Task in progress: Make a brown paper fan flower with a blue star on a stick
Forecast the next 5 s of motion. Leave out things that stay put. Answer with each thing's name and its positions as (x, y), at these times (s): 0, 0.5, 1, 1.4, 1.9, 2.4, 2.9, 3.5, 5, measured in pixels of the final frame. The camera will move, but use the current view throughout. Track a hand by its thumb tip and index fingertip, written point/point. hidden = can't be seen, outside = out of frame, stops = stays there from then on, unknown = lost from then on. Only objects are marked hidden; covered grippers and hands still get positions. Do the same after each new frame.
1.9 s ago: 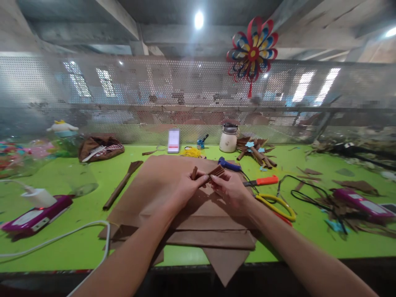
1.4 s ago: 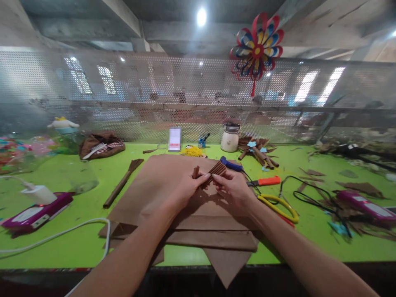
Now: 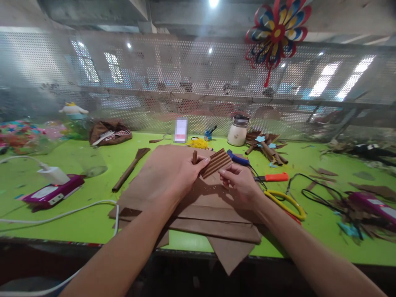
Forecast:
pleated brown paper: (215, 163) (216, 164) (215, 165) (218, 165) (225, 165) (220, 171) (224, 170) (222, 166) (214, 166)
short brown paper stick: (195, 157) (196, 157) (195, 158) (198, 160) (205, 166) (197, 159) (202, 162) (207, 166) (194, 158)
left hand: (211, 159)/(210, 165) (213, 160)/(212, 164) (210, 160)/(210, 163) (213, 162)/(213, 167) (218, 168)/(218, 171) (209, 158)/(211, 164) (217, 165)/(215, 173) (220, 168)/(219, 174) (206, 157)/(207, 164)
right hand: (221, 171)/(223, 176) (221, 171)/(222, 174) (221, 172)/(222, 176) (223, 169)/(222, 170) (223, 165)/(222, 171) (223, 175)/(217, 179) (225, 172)/(220, 167) (224, 169)/(222, 166) (220, 174)/(221, 171)

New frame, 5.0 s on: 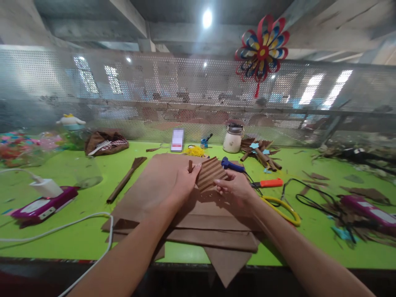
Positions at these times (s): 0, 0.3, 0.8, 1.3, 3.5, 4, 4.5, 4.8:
pleated brown paper: (210, 173) (211, 174) (210, 172) (208, 172) (202, 167) (201, 166) (198, 163) (199, 160)
short brown paper stick: (190, 167) (191, 168) (191, 169) (189, 169) (184, 165) (183, 165) (179, 165) (179, 164)
red and yellow scissors: (280, 210) (280, 210) (280, 210) (255, 213) (266, 202) (266, 202) (258, 201) (271, 204)
left hand: (202, 165)/(203, 172) (205, 169)/(209, 170) (202, 169)/(206, 169) (200, 168)/(202, 169) (196, 166)/(198, 164) (194, 166)/(197, 164) (191, 162)/(194, 162) (191, 160)/(194, 161)
right hand: (216, 181)/(217, 179) (218, 177)/(220, 179) (212, 184)/(218, 189) (235, 186)/(240, 195) unknown

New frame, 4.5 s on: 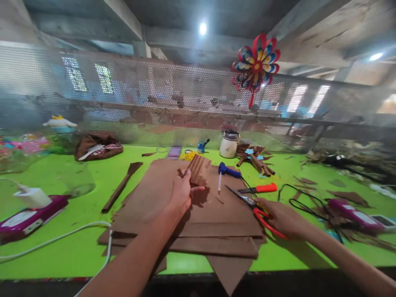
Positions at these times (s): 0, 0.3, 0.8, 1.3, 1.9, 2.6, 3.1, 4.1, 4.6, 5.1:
pleated brown paper: (199, 170) (200, 168) (202, 164) (204, 165) (205, 167) (205, 167) (209, 171) (212, 171) (215, 173) (216, 175)
short brown paper stick: (181, 172) (181, 171) (180, 169) (181, 171) (181, 171) (182, 172) (187, 173) (188, 174) (192, 175) (192, 174)
red and yellow scissors: (257, 207) (271, 211) (232, 208) (231, 207) (232, 207) (233, 207) (233, 207) (230, 207) (232, 206) (234, 207)
left hand: (192, 169)/(195, 169) (193, 168)/(195, 168) (194, 164)/(197, 166) (195, 165)/(198, 167) (196, 166)/(199, 168) (197, 166)/(199, 169) (202, 168)/(203, 172) (204, 169)/(204, 177) (208, 173)/(207, 181) (208, 174)/(210, 181)
right hand: (266, 218)/(256, 204) (267, 219)/(255, 205) (218, 208)/(220, 197) (217, 205)/(218, 196) (219, 206)/(218, 199) (219, 206)/(220, 201) (219, 205)/(219, 200) (216, 204)/(216, 194) (219, 200)/(218, 193) (220, 202)/(219, 197)

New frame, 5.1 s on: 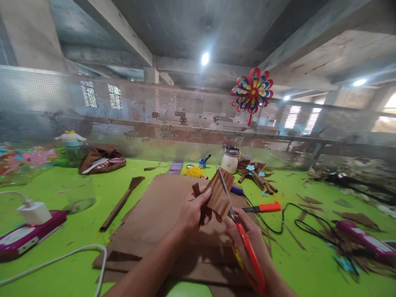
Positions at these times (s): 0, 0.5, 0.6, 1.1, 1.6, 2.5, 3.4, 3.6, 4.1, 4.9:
pleated brown paper: (220, 191) (213, 202) (212, 204) (212, 206) (214, 210) (214, 211) (211, 213) stops
red and yellow scissors: (239, 227) (237, 237) (235, 239) stops
right hand: (225, 221)/(223, 215) (223, 233)/(224, 221) (221, 236)/(222, 223) (223, 237)/(222, 229) (225, 233)/(220, 227) (220, 232)/(218, 228) (222, 234)/(219, 232) (224, 233)/(219, 233) (225, 236)/(219, 234) (224, 238)/(226, 254)

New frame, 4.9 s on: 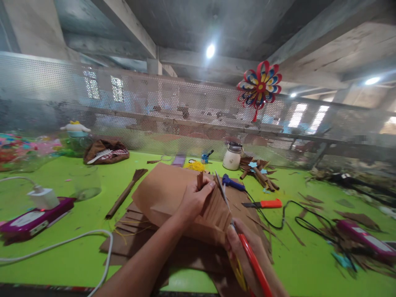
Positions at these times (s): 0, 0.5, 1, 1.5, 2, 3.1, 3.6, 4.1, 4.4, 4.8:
pleated brown paper: (217, 206) (216, 205) (217, 204) (217, 206) (214, 199) (200, 193) (193, 192) (188, 188) (200, 190) (212, 198)
short brown paper stick: (200, 181) (200, 181) (200, 181) (200, 180) (199, 180) (183, 179) (174, 181) (174, 179) (190, 179) (198, 183)
red and yellow scissors: (238, 232) (238, 233) (237, 233) (239, 234) (253, 218) (269, 249) (269, 249) (269, 249) (253, 236) (252, 236)
left hand: (216, 184)/(211, 193) (215, 184)/(212, 192) (214, 184)/(212, 192) (214, 185)/(211, 193) (209, 186)/(206, 190) (198, 184)/(196, 180) (188, 184)/(185, 182) (188, 183)/(186, 182) (204, 184)/(202, 185) (213, 188)/(212, 191)
right hand: (227, 229)/(228, 244) (227, 228)/(226, 239) (225, 228)/(226, 242) (225, 227)/(227, 243) (255, 220)/(251, 209) (209, 218)/(207, 222) (200, 211)/(198, 208) (220, 221)/(209, 222) (273, 256)/(265, 258) (212, 193)/(213, 196)

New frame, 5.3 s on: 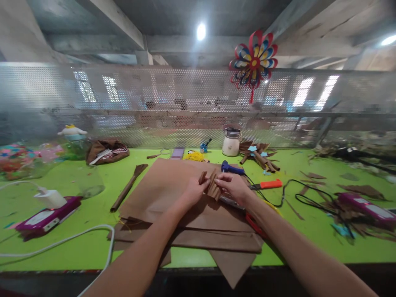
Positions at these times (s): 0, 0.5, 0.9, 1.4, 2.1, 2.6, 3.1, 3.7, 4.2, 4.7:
short brown paper stick: (202, 177) (206, 179) (209, 182) (207, 180) (209, 183) (207, 181) stops
left hand: (213, 181)/(213, 183) (216, 183)/(214, 187) (214, 188)/(215, 194) (215, 184)/(218, 187) (217, 190)/(220, 189) (218, 187)/(221, 184) (216, 188)/(217, 178) (221, 189)/(222, 179) (221, 187)/(219, 174) (221, 187)/(219, 173)
right hand: (215, 182)/(217, 183) (216, 183)/(217, 183) (214, 183)/(216, 185) (214, 186)/(216, 186) (215, 186)/(216, 172) stops

